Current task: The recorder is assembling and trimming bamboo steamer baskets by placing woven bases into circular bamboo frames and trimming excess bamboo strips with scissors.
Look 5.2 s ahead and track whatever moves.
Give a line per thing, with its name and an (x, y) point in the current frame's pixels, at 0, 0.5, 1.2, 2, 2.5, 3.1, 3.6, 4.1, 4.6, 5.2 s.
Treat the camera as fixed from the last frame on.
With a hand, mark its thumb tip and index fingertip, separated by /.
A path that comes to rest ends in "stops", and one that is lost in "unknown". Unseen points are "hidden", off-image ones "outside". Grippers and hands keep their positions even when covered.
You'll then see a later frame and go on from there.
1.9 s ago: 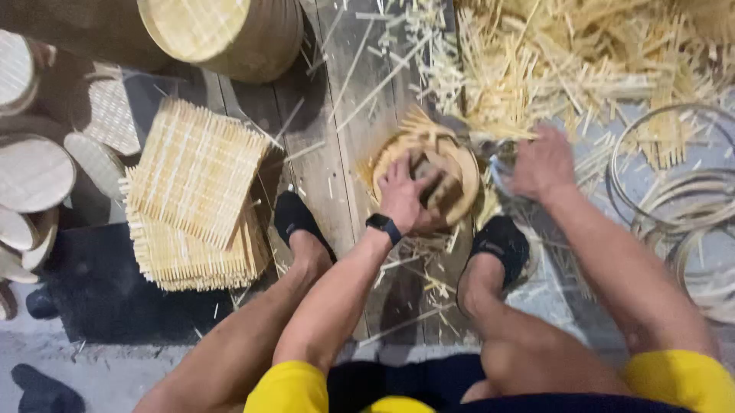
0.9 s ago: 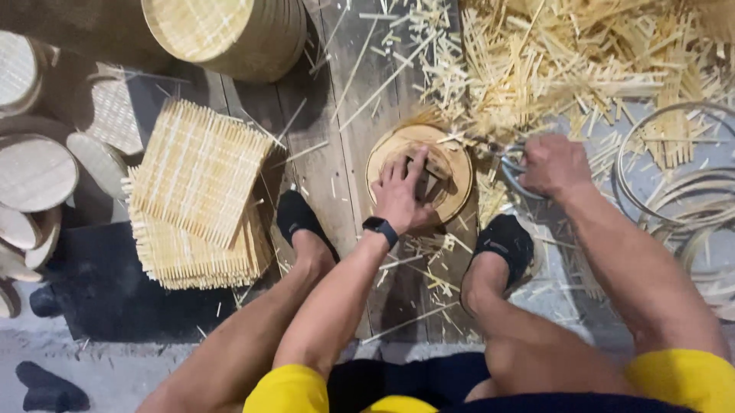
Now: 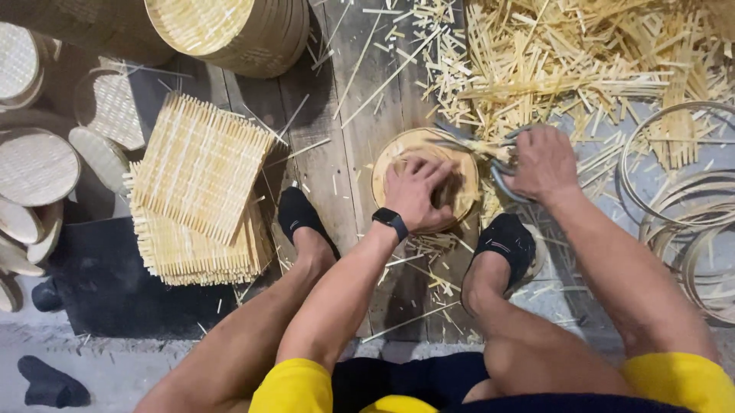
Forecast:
large metal scissors: (494, 154) (568, 133) (597, 141) stops
round wooden mold: (426, 179) (427, 184) (427, 192) (437, 165) (474, 197) (594, 183) (593, 185) (602, 175) (599, 181) (450, 167)
round woven bamboo tray: (426, 179) (427, 184) (427, 192) (437, 165) (465, 178) (421, 180) (418, 132) outside outside outside
left hand: (445, 212)/(454, 161) (415, 140)/(402, 119) (384, 153)/(377, 155) (403, 203)/(406, 201) (425, 206)/(433, 196) (368, 160)/(369, 157) (440, 192)/(442, 170) (231, 74)/(221, 40) (232, 78)/(236, 44) (390, 161)/(390, 153)
right hand: (502, 169)/(527, 143) (546, 170)/(600, 146) (463, 217)/(468, 213) (473, 198)/(471, 200) (480, 204)/(468, 187) (577, 187)/(624, 167) (569, 194)/(629, 168) (576, 182)/(636, 156) (581, 183)/(632, 163) (495, 172)/(486, 173)

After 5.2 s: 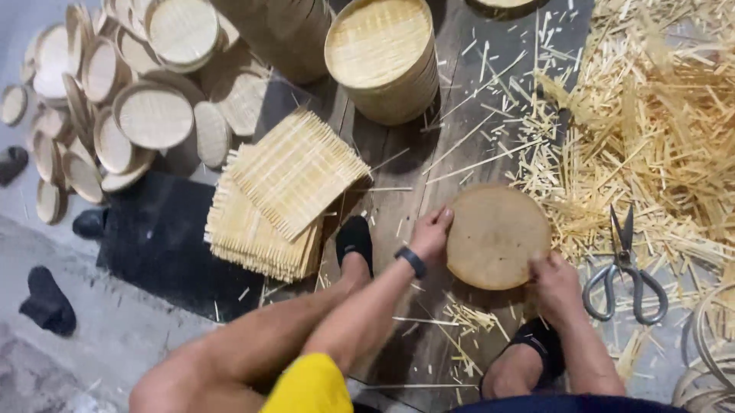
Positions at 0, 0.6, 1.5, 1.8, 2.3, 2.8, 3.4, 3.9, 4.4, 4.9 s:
woven bamboo mat: (296, 172) (304, 150) (487, 232) (493, 232) (491, 224) stops
thin bamboo ring: outside outside outside outside outside (641, 354) (587, 372) (636, 300) (518, 236) (489, 231)
left hand: (446, 211)/(445, 206) (299, 157)/(302, 159) (437, 224)/(424, 223) (448, 223)/(422, 200) (517, 221)/(504, 201) (568, 236)/(581, 271) (521, 201)/(517, 257) (510, 194)/(494, 218) (442, 192)/(455, 183) (439, 216)/(434, 209)
right hand: (540, 252)/(528, 253) (549, 259)/(535, 263) (615, 279)/(632, 279) (731, 372)/outside outside (653, 315)/(734, 286) (541, 275)/(550, 267) outside/(686, 293) (593, 236)/(591, 231) (547, 240)/(550, 236)

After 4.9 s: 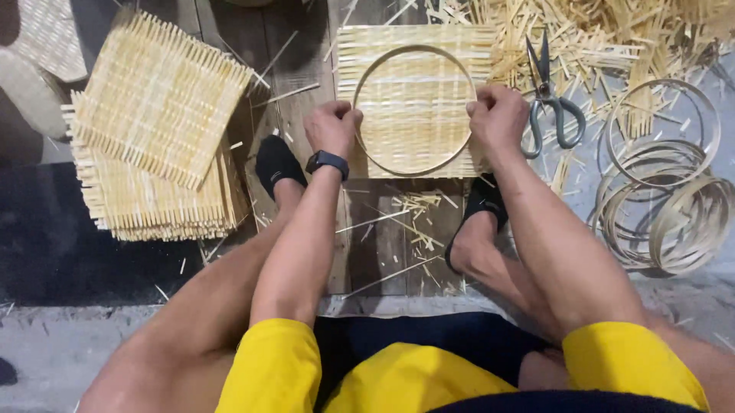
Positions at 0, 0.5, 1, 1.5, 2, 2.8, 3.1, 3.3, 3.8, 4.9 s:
large metal scissors: (547, 100) (547, 100) (547, 100) (547, 100) (547, 100) (547, 100) (547, 100) (555, 115) (555, 152) (506, 128)
round wooden mold: hidden hidden hidden hidden hidden hidden (430, 73) (415, 115) (431, 114) (432, 124)
woven bamboo mat: (413, 101) (413, 101) (413, 101) (435, 100) (443, 90) (414, 129) (434, 92) (417, 118) (429, 114) (429, 127)
thin bamboo ring: (415, 110) (417, 112) (417, 114) (432, 109) (440, 102) (419, 127) hidden hidden hidden hidden
left hand: (358, 115)/(349, 108) (359, 116)/(353, 112) (358, 115)/(350, 113) (404, 57)/(407, 48) (415, 43)/(414, 42) (404, 74)/(393, 73) (407, 124)/(406, 102) (387, 171)/(395, 151) (445, 129)/(409, 68) (447, 154)/(435, 90)
right hand: (476, 100)/(478, 95) (472, 105)/(479, 99) (474, 107)/(479, 105) (388, 177)/(394, 123) (396, 155)/(396, 119) (483, 75)/(481, 76) (623, 120)/(628, 125) (554, 153)/(566, 141) (537, 171)/(548, 168) (513, 150)/(526, 138)

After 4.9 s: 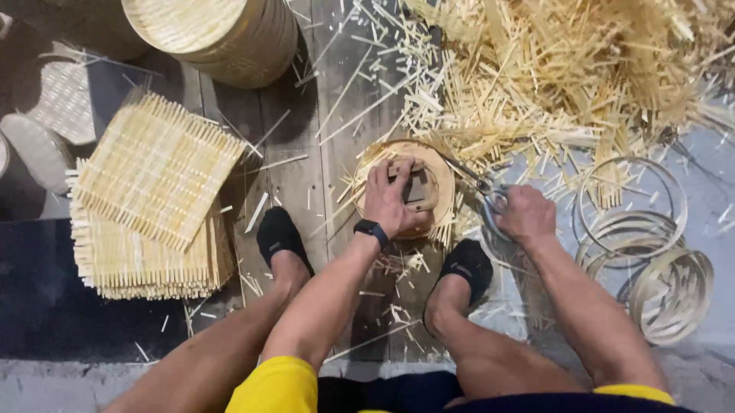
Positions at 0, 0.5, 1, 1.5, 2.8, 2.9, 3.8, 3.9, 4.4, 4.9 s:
large metal scissors: (485, 190) (475, 185) (487, 181) (485, 175) (463, 175) (463, 172) (468, 171) (463, 171) (526, 204) (570, 85)
round wooden mold: (409, 188) (417, 202) (417, 196) (410, 189) (402, 201) (402, 197) (396, 193) (400, 195) (395, 194) (385, 194)
woven bamboo mat: (407, 190) (415, 204) (416, 196) (410, 188) (403, 200) (403, 197) (396, 193) (400, 195) (395, 194) (385, 194)
heap of bamboo offcuts: (568, 69) (568, 69) (568, 69) (568, 69) (568, 69) (568, 69) (568, 69) (568, 69) (568, 69) (627, 31)
left hand: (424, 215)/(411, 159) (417, 227)/(436, 173) (414, 216)/(425, 163) (435, 220)/(425, 168) (422, 224)/(394, 164) (416, 226)/(400, 163) (419, 224)/(421, 169) (419, 226)/(426, 174) (395, 174)/(372, 145) (388, 173)/(364, 149)
right hand: (492, 211)/(506, 200) (486, 200)/(508, 183) (498, 193)/(512, 184) (495, 195)/(510, 179) (473, 194)/(493, 171) (477, 191)/(491, 174) (482, 192)/(493, 174) (475, 187)/(492, 168) (520, 216)/(531, 211) (574, 81)/(604, 85)

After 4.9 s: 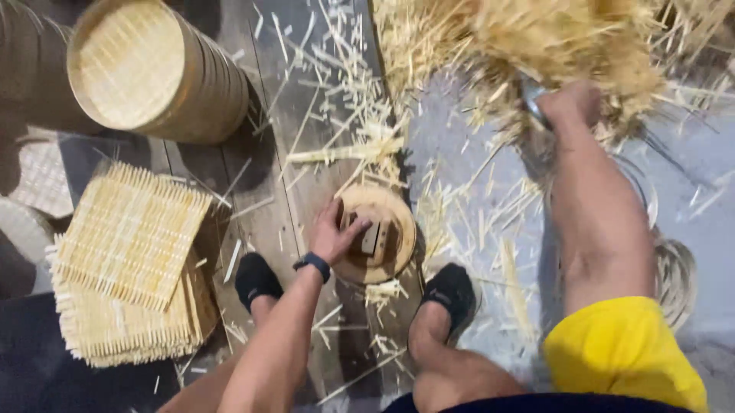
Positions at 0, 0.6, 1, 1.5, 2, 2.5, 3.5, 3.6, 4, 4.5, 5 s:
large metal scissors: (531, 98) (546, 242) (564, 271) (522, 289) stops
round wooden mold: (367, 234) (390, 256) (390, 256) (399, 264) (401, 258) (401, 236) (392, 264) (391, 263) (395, 270) (510, 211) (504, 228)
woven bamboo mat: (367, 234) (390, 256) (390, 256) (399, 264) (401, 258) (401, 236) (389, 248) (389, 246) (390, 246) (382, 243) (374, 174)
heap of bamboo offcuts: (568, 52) (515, 100) stops
left hand: (364, 219)/(338, 196) (389, 137)/(340, 149) (410, 173)/(399, 173) (405, 209)/(397, 205) (355, 252)/(351, 249) (374, 269)/(379, 263) (331, 239)/(343, 256) (332, 242)/(346, 254) (349, 226)/(356, 232) (363, 221)/(346, 207) (349, 250)/(361, 226)
right hand: (535, 93)/(564, 93) (512, 251)/(526, 251) (519, 271)/(537, 257) (443, 241)/(446, 240) (448, 261)/(444, 260) (438, 264)/(435, 264) (390, 301)/(396, 240) (392, 301)/(398, 241) (398, 310)/(391, 252) (495, 243)/(545, 200) (481, 244)/(519, 198)

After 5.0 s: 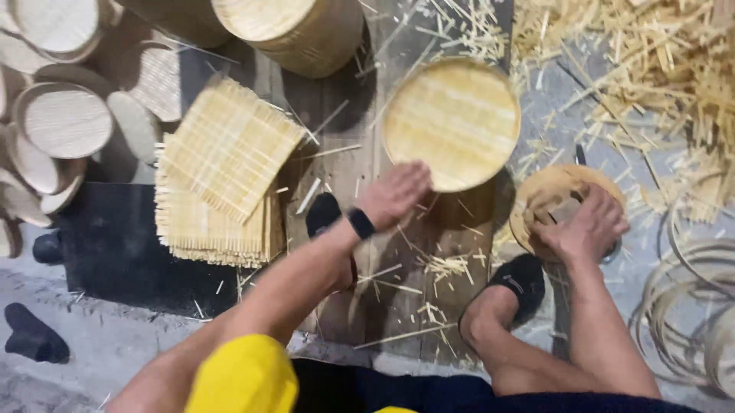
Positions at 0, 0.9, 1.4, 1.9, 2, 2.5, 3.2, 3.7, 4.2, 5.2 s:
round wooden mold: (566, 213) (567, 209) (563, 218) (455, 184) (452, 191) (445, 181) (445, 181) (445, 181) (445, 181) hidden
woven bamboo mat: (450, 124) outside outside outside outside outside outside stops
woven bamboo mat: (232, 147) (232, 147) (232, 147) (232, 147) (232, 147) (232, 147) (232, 147) (224, 142) (236, 149) (453, 185)
woven bamboo mat: hidden hidden hidden hidden hidden hidden hidden (220, 151) (234, 157) (293, 175)
left hand: (406, 190)/(425, 169) (284, 39)/(291, 25) (290, 42)/(291, 28) (408, 173)/(416, 178) (388, 158)/(385, 150) (295, 48)/(300, 24) (294, 68)/(279, 31) (268, 170)/(256, 158) (265, 182)/(259, 165) (393, 184)/(375, 176)
right hand: (535, 225)/(592, 187) (537, 222)/(597, 182) (541, 229)/(602, 188) (494, 215)/(499, 198) (500, 215)/(496, 203) (503, 238)/(499, 234) (503, 237)/(500, 233) (501, 233)/(497, 231) (504, 233)/(499, 232) (504, 198)/(511, 191)

